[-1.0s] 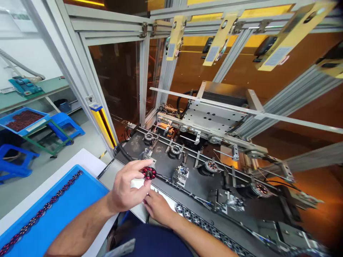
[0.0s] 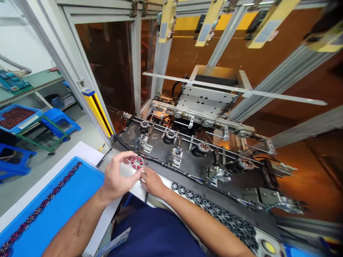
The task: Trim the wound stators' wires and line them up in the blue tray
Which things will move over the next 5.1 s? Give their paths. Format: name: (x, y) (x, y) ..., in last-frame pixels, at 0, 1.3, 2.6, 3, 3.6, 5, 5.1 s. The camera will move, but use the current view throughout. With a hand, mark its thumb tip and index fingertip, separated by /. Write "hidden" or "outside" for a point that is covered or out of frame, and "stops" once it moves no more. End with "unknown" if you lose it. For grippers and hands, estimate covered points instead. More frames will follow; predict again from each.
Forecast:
red wound stator: (137, 163) hidden (129, 167) stops
red wound stator: (203, 147) (207, 141) (134, 188) (131, 183) (127, 176) stops
red wound stator: (247, 163) (242, 157) hidden (168, 187) (133, 181) stops
left hand: (135, 167)/(127, 153) (203, 145)/(206, 140) (136, 190)/(137, 189) unknown
right hand: (140, 183)/(138, 178) (242, 159)/(241, 154) unknown

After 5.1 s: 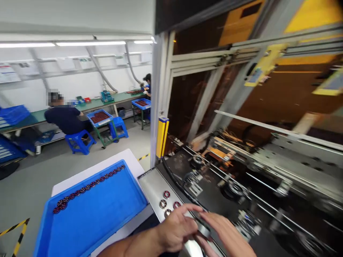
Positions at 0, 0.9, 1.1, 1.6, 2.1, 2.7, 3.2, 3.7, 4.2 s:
bare gray stator core: (203, 228) (210, 225) (206, 220) (201, 153) (199, 155) (201, 155) (205, 152) stops
bare gray stator core: hidden hidden hidden hidden hidden hidden (252, 241) outside (212, 248)
left hand: (193, 224)/(199, 212) (208, 231)/(210, 221) (202, 230)/(207, 218) (176, 211)/(174, 187) (179, 206)/(176, 185) (179, 206)/(175, 185) (180, 207)/(171, 181) (204, 237)/(199, 204) (209, 239)/(212, 234)
right hand: (200, 233)/(197, 216) (222, 231)/(216, 240) (218, 225)/(215, 239) (199, 153)/(198, 151) (197, 155)/(198, 153) (201, 159)/(199, 153) (236, 188)/(227, 168) outside (206, 252)/(205, 236)

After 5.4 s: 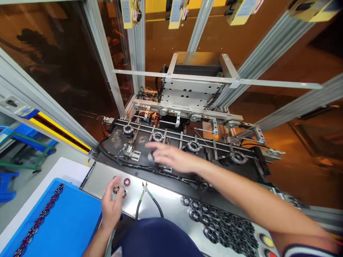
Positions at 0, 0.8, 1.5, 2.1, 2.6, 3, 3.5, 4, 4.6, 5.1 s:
bare gray stator core: (152, 156) (158, 137) (157, 136) stops
bare gray stator core: hidden hidden hidden (201, 219) (188, 218) (167, 226) (160, 234) (171, 226) (197, 143) (196, 142)
left hand: (122, 190)/(118, 179) (117, 186)/(108, 177) (111, 192)/(99, 183) (133, 207)/(132, 198) (169, 218)/(168, 213) (163, 220)/(164, 205) (157, 231)/(155, 215) (165, 228)/(164, 207) (155, 198)/(151, 190) (157, 199)/(153, 192)
right hand: (154, 160)/(154, 166) (155, 138)/(155, 136) (165, 142)/(156, 139) (201, 204)/(193, 191) (186, 222)/(184, 220) (165, 231)/(163, 221) (167, 235)/(158, 232) (181, 232)/(178, 236) (199, 144)/(195, 146) (192, 145)/(190, 142)

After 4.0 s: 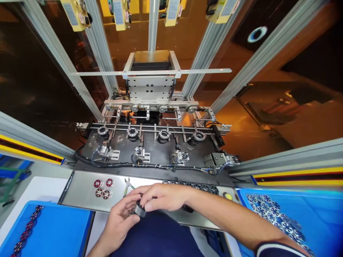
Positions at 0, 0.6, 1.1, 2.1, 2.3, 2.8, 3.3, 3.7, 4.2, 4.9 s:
green-handled wire cutters: (129, 185) (129, 185) (129, 185) (129, 185) (130, 188) (138, 187) (193, 133) (176, 136) (174, 136) (173, 135)
bare gray stator core: (139, 209) (165, 133) stops
left hand: (138, 214)/(138, 196) (133, 191)/(132, 186) (135, 191)/(133, 187) (126, 211)/(125, 205) (125, 211)/(128, 206) (132, 209)/(135, 202) (125, 204)/(125, 198) (128, 204)/(128, 199) stops
right hand: (146, 210)/(147, 216) (167, 134)/(166, 137) (163, 136)/(161, 134) (152, 181)/(146, 171) (129, 212)/(133, 190) (142, 212)/(138, 187) (193, 158)/(188, 135) (186, 141)/(174, 132) stops

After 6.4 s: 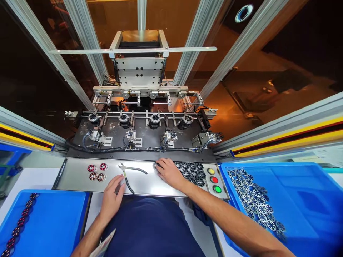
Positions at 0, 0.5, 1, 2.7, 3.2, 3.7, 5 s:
bare gray stator core: (157, 165) (145, 177) (127, 187) (186, 117) (186, 117) (185, 118) (185, 120)
left hand: (124, 185)/(125, 178) (133, 184)/(138, 177) (123, 190)/(127, 179) unknown
right hand: (159, 173)/(154, 168) (145, 182)/(142, 177) (132, 190)/(124, 186) (187, 116)/(185, 113) (184, 116)/(184, 112) (185, 126)/(183, 118) (209, 194)/(214, 185)

